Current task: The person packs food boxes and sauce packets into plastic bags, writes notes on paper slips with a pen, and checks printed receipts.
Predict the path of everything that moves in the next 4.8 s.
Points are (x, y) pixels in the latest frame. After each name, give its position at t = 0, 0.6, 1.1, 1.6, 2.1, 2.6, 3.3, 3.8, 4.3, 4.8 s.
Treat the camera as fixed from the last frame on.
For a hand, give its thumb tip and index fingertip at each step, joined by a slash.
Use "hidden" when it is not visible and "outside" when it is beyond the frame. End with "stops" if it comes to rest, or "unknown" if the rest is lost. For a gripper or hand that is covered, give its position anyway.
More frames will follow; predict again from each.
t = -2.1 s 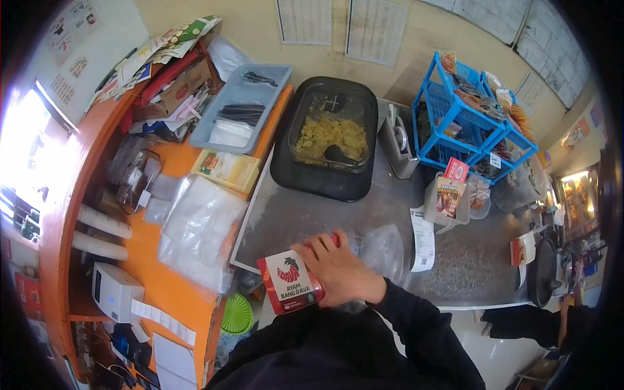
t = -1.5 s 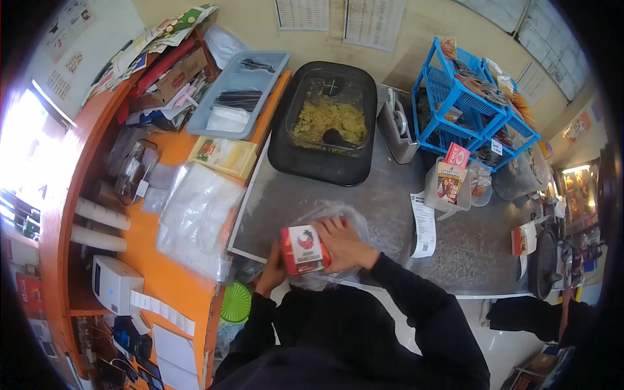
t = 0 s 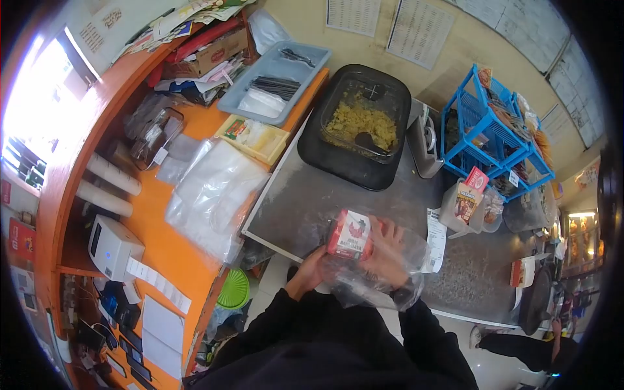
red food box: (361, 237) (352, 236) (344, 235) (354, 230) (372, 219) (330, 206) (330, 206) (329, 203) (341, 214) (354, 226)
clear plastic bag: (371, 261) (362, 254) (363, 251) (402, 244) (465, 198) (305, 182) (294, 176) (313, 148) (363, 183) (402, 191)
folded clear plastic glove: hidden hidden hidden hidden hidden (262, 94) (262, 71) (312, 166) hidden hidden
left hand: (323, 244)/(340, 246) (300, 243)/(308, 237) (314, 254)/(331, 252) (404, 269)/(403, 240) (300, 159)/(303, 153) (311, 223)/(316, 212) (282, 210)/(289, 204) (290, 158)/(303, 137) (317, 180)/(320, 183) (334, 228)/(344, 211)
right hand: (360, 257)/(370, 218) (351, 255)/(363, 215) (341, 255)/(360, 211) (378, 270)/(383, 252) (449, 200)/(450, 174) (275, 93)/(275, 89) (271, 62)/(271, 63) (336, 174)/(321, 166) (371, 242)/(371, 231) (439, 210)/(423, 194)

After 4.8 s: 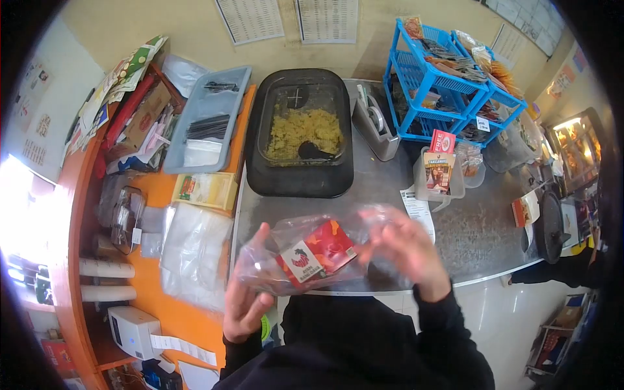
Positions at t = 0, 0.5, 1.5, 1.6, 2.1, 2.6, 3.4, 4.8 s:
red food box: (316, 254) (335, 268) (371, 290) (359, 277) (325, 245) (317, 258) (305, 262) (304, 256)
clear plastic bag: (312, 253) (334, 285) (356, 288) (352, 274) (325, 256) (315, 269) (306, 275) (303, 263)
left hand: (271, 294)/(279, 270) (311, 225)/(340, 216) (372, 292)/(385, 276) (354, 261)/(367, 240) (332, 245)/(334, 220) (314, 256)/(316, 241) (310, 263)/(314, 250) (303, 276)/(303, 271)
right hand: (384, 232)/(364, 215) (345, 340)/(331, 320) (335, 258)/(330, 256) (357, 227)/(348, 212) (309, 307)/(301, 292) (212, 192)/(209, 190) (204, 177)/(205, 174) (306, 277)/(311, 261)

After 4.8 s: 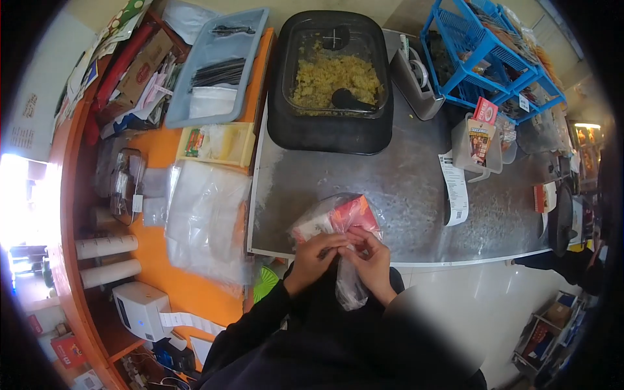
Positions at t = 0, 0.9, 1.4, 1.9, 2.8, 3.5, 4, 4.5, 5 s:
red food box: (337, 222) (338, 222) (346, 228) (349, 230) (332, 235) stops
clear plastic bag: (339, 232) (341, 232) (342, 239) (331, 232) (314, 234) stops
long printed receipt: (455, 189) (455, 189) (455, 189) (455, 189) (450, 190) (434, 194) (422, 196) (417, 195) (419, 178)
green pen: hidden hidden hidden hidden hidden (413, 50) (534, 122) (472, 196) (464, 163)
left hand: (341, 248)/(342, 242) (339, 242)/(341, 233) (339, 230)/(339, 229) (328, 225)/(331, 227) (445, 203)/(446, 201) (445, 193)/(449, 184) (419, 211)/(426, 179) (415, 224)/(421, 177) (426, 201)/(427, 155)
right hand: (344, 249)/(350, 230) (347, 248)/(351, 233) (349, 250)/(346, 235) (360, 255)/(358, 242) (437, 228)/(439, 220) (409, 47)/(408, 46) (502, 132)/(497, 129) (443, 198)/(441, 193) (441, 90)/(444, 76)

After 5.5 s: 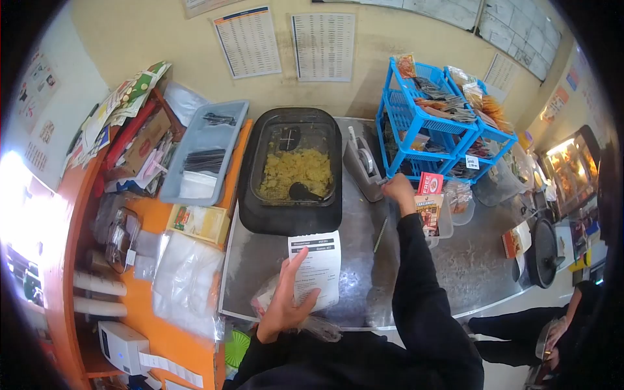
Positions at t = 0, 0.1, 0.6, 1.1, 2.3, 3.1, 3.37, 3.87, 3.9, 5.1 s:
long printed receipt: (317, 270) (318, 272) (301, 270) (278, 299) (297, 292) stops
short paper slip: (402, 258) (402, 258) (402, 258) (402, 258) (402, 258) (402, 258) (405, 248) (403, 247) (404, 246) (377, 283)
left hand: (317, 291)/(305, 249) (317, 292)/(307, 249) (305, 287)/(270, 238) (261, 306)/(256, 285) (291, 314)/(280, 301) (294, 319)/(302, 305) (338, 323)/(344, 318) (367, 304)/(371, 292) (366, 304)/(370, 292) (366, 311)/(364, 295)
right hand: (385, 186)/(389, 187) (385, 187)/(389, 186) (318, 270)/(310, 252) (309, 277)/(316, 272) (389, 192)/(395, 188) (368, 294)/(381, 284) (407, 264)/(413, 256) (407, 264)/(412, 254) (410, 264)/(412, 255) (357, 141)/(364, 133)

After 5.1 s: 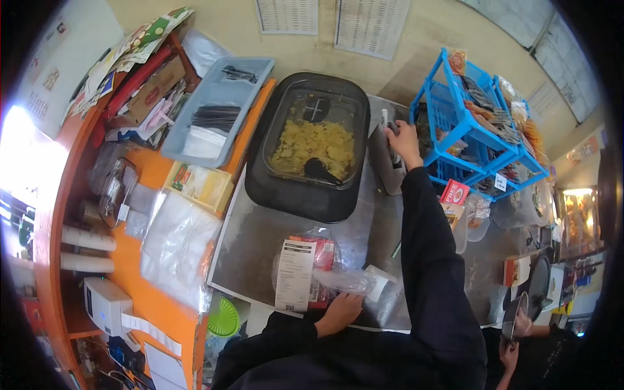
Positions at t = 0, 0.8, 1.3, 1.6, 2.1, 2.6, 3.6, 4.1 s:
white marker: (385, 121) (394, 282) (390, 285) (388, 285) (398, 278) (409, 277) (389, 290) (397, 293)
left hand: (360, 310)/(362, 293) (362, 310)/(369, 294) (368, 299)/(364, 287) (368, 304)/(362, 302) (376, 327)/(370, 321) (362, 316)/(357, 306) (355, 318)/(351, 308) (355, 318)/(351, 308)
right hand: (390, 127)/(399, 121) (404, 276)/(395, 273) (385, 284)/(380, 284) (384, 284)/(379, 287) (403, 274)/(392, 277) (405, 275)/(403, 275) (373, 285)/(374, 286) (380, 284)/(381, 284)

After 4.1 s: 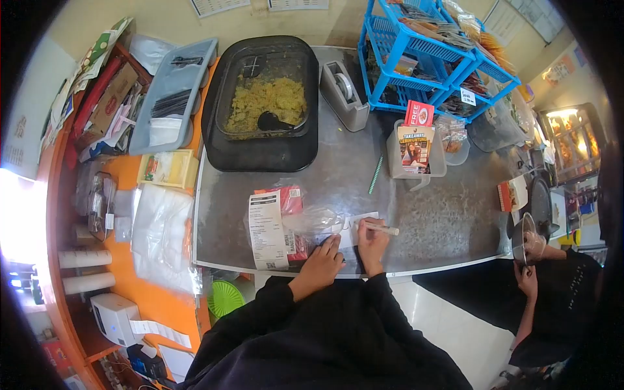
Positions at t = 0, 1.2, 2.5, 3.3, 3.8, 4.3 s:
white marker: (381, 229) (389, 226) (368, 242) (368, 241) (376, 241) (379, 239)
right hand: (360, 223)/(362, 223) (370, 221)/(370, 224) (347, 239)/(350, 238) (351, 238)/(353, 238) (358, 235)/(359, 236) (361, 233)/(361, 236)

